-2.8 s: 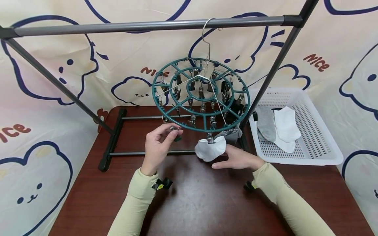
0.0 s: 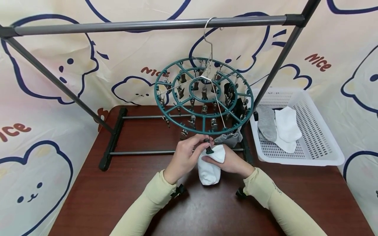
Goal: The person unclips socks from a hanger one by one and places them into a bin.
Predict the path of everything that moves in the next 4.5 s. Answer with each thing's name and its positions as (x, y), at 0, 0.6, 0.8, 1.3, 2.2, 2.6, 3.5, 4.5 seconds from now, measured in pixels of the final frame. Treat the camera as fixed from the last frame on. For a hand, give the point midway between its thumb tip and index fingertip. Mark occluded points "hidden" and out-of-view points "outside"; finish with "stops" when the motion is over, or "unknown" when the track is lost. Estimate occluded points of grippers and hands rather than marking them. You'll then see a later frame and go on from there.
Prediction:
white sock: (210, 165) (211, 167) (214, 169) (231, 169) (280, 136) (295, 122) (296, 117) hidden
left hand: (206, 142) (201, 137) (201, 137) (198, 135) (193, 134) (192, 134) stops
right hand: (200, 154) (201, 160) (202, 162) (219, 160) (270, 127) (284, 112) (287, 108) unknown

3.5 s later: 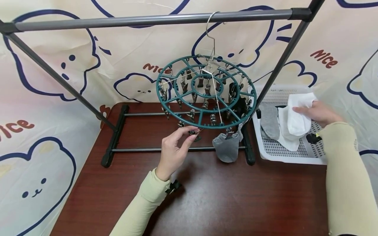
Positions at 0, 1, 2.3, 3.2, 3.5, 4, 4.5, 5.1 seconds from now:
white sock: (299, 115) hidden (290, 122) stops
gray sock: (226, 147) (226, 147) (226, 147) (226, 147) (206, 147) (200, 154) (200, 159) (204, 162)
left hand: (193, 132) (191, 132) (188, 131) (176, 126) (173, 125) (178, 130) (189, 140) (202, 137)

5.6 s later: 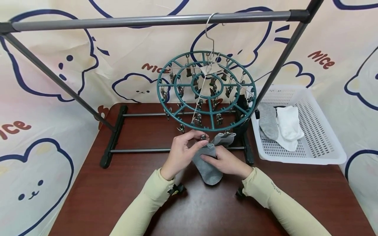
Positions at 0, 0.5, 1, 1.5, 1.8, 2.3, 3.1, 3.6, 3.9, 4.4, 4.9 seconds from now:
gray sock: (207, 164) (209, 165) (210, 167) (227, 167) (235, 163) (262, 143) (288, 106) (290, 107) (289, 111) (290, 117) (289, 119)
left hand: (204, 138) (203, 139) (200, 137) (197, 135) (196, 134) (195, 134) stops
right hand: (196, 155) (197, 160) (203, 164) (216, 164) (223, 157) (251, 135) (279, 96) (283, 101) (285, 105) (286, 110) (285, 113)

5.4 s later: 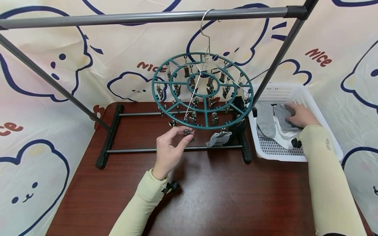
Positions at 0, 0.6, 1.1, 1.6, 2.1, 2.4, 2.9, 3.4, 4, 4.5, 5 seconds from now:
gray sock: (219, 139) (219, 139) (219, 139) (219, 139) (219, 139) (219, 139) (201, 152) (202, 152) (205, 154) stops
left hand: (188, 133) (186, 133) (184, 131) (177, 128) (172, 126) (169, 126) (169, 127) (172, 127) (193, 140) (206, 134) (209, 136)
right hand: (282, 110) (285, 113) (278, 104) (247, 133) (224, 143) (207, 144) (196, 147) (197, 148) (197, 146) stops

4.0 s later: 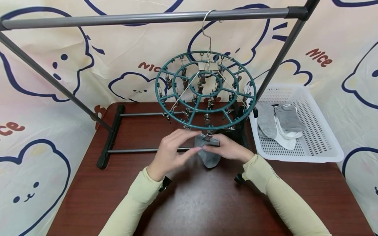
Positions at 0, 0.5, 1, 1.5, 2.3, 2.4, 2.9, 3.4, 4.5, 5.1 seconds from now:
gray sock: (208, 152) (208, 154) (208, 155) (210, 154) (215, 156) (218, 157) (231, 156) (256, 142) (288, 111) (293, 112)
left hand: (195, 139) (207, 134) (211, 136) stops
right hand: (198, 146) (197, 145) (198, 144) (197, 144) (204, 153) (206, 156) (219, 152) (242, 137) (276, 98) (283, 102)

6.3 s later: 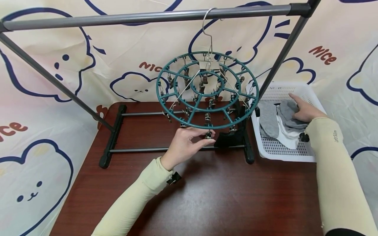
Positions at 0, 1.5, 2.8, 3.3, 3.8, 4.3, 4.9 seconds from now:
black sock: (229, 140) (229, 140) (229, 140) (225, 155) (223, 152) (225, 151) (228, 150)
left hand: (210, 137) (208, 138) (204, 136) (204, 136) (204, 136) (208, 153) (220, 137)
right hand: (289, 104) (289, 109) (231, 137) (217, 141) (217, 143) (221, 144) (220, 143)

